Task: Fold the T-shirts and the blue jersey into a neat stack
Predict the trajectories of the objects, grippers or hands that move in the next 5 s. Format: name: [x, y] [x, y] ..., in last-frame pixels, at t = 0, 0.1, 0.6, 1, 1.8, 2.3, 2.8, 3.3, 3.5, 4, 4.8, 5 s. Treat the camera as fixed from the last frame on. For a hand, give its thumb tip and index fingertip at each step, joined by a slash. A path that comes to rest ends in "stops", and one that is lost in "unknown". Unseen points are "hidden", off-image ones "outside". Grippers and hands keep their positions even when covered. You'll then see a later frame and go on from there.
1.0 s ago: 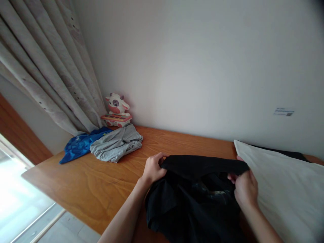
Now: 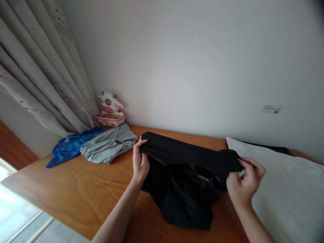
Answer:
black patterned T-shirt: [185, 181] [186, 180] [184, 204] [185, 200] [179, 191] [177, 188] [175, 184] [177, 183] [175, 180] [181, 170] [186, 170] [185, 169]
left hand: [144, 148]/[146, 142] [149, 151]/[153, 145] [161, 164]/[160, 167] unknown
right hand: [233, 164]/[231, 161] [229, 163]/[227, 159] [212, 171]/[211, 176] [228, 164]/[227, 172] [206, 171]/[206, 164] [219, 174]/[210, 163] [218, 171]/[212, 163] [210, 179]/[214, 187] [189, 220]/[191, 196] [214, 173]/[210, 171] [242, 170]/[233, 170] [239, 169]/[234, 169]

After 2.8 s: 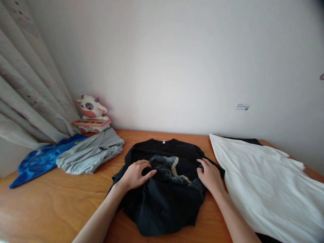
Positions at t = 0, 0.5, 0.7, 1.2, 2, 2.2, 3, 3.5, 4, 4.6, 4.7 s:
black patterned T-shirt: [164, 186] [164, 185] [162, 182] [167, 172] [172, 171] [171, 170] [171, 175] [166, 183] [166, 182] [165, 184] [165, 184]
left hand: [154, 172]/[153, 171] [148, 192]/[155, 184] [149, 181]/[157, 183] [154, 193]/[156, 175] [144, 188]/[155, 175] [142, 172]/[147, 167] [107, 152]/[106, 165] [146, 170]/[146, 169] [147, 180]/[149, 173] [125, 155]/[122, 151] [139, 164]/[138, 160]
right hand: [202, 168]/[197, 160] [194, 176]/[198, 184] [176, 220]/[177, 195] [197, 170]/[193, 168] [221, 163]/[214, 164] [218, 163]/[215, 163] [227, 163]/[223, 162] [185, 186]/[185, 173] [187, 183]/[188, 182] [184, 189]/[187, 190] [184, 192]/[186, 192]

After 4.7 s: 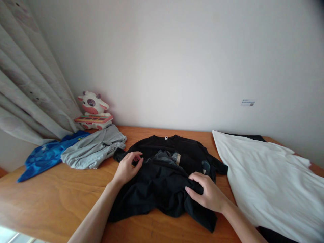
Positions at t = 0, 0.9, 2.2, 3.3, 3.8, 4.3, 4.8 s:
black patterned T-shirt: [169, 179] [175, 176] [170, 192] [171, 193] [171, 196] [170, 199] [170, 199]
left hand: [142, 159]/[142, 155] [129, 152]/[131, 153] [148, 161]/[149, 156] [148, 165]/[148, 163] [146, 160]/[145, 163] [142, 160]/[141, 161] [143, 162]/[142, 160]
right hand: [187, 187]/[190, 187] [215, 170]/[207, 163] [205, 165]/[209, 159] [211, 168]/[209, 168] [207, 168]/[214, 178] [204, 167]/[208, 173] [204, 172]/[202, 171]

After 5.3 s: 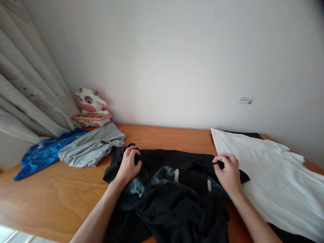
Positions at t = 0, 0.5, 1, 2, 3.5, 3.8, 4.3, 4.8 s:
black patterned T-shirt: [170, 196] [170, 196] [170, 193] [170, 188] [168, 175] [170, 175] [172, 173] [171, 172]
left hand: [139, 159]/[140, 155] [138, 158]/[142, 159] [143, 151]/[144, 143] [151, 153]/[147, 145] [158, 142]/[155, 137] [162, 141]/[155, 135] [162, 139]/[155, 133] [159, 137]/[155, 133]
right hand: [216, 162]/[214, 162] [212, 165]/[212, 166] [205, 162]/[203, 149] [190, 149]/[192, 150] [175, 143]/[179, 137] [174, 143]/[179, 136] unknown

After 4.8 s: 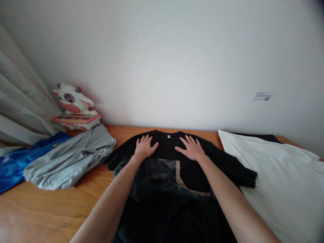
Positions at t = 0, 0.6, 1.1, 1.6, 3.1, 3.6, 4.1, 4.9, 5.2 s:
black patterned T-shirt: [172, 186] [170, 191] [169, 202] [174, 227] [169, 192] [172, 205] [172, 213] outside [172, 233]
left hand: [157, 143]/[152, 137] [176, 173]/[170, 157] [173, 170]/[169, 158] outside [83, 203]/[91, 192] unknown
right hand: [176, 147]/[181, 138] [176, 148]/[181, 139] [177, 175]/[177, 166] outside outside/[265, 230] outside outside outside/[248, 242] [218, 226]/[206, 204]

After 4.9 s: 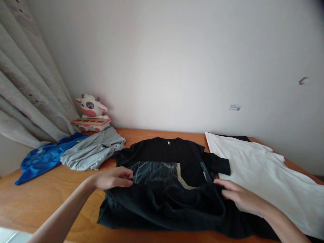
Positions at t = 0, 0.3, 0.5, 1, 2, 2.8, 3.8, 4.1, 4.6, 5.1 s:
black patterned T-shirt: [170, 188] [169, 190] [168, 189] [167, 183] [169, 181] stops
left hand: [133, 184]/[127, 188] [140, 167]/[137, 168] [136, 165]/[136, 161] [127, 158]/[119, 165] [114, 155]/[110, 152] [111, 153]/[102, 146] [137, 173]/[143, 160] [134, 170]/[138, 154] [132, 171]/[136, 167] [138, 173]/[136, 172]
right hand: [221, 193]/[212, 189] [197, 182]/[190, 173] [176, 174]/[173, 169] [150, 166]/[151, 167] [150, 162]/[152, 166] [150, 162]/[152, 167] [145, 160]/[143, 160] [156, 150]/[154, 148] [159, 150]/[161, 149] [162, 150]/[165, 148]

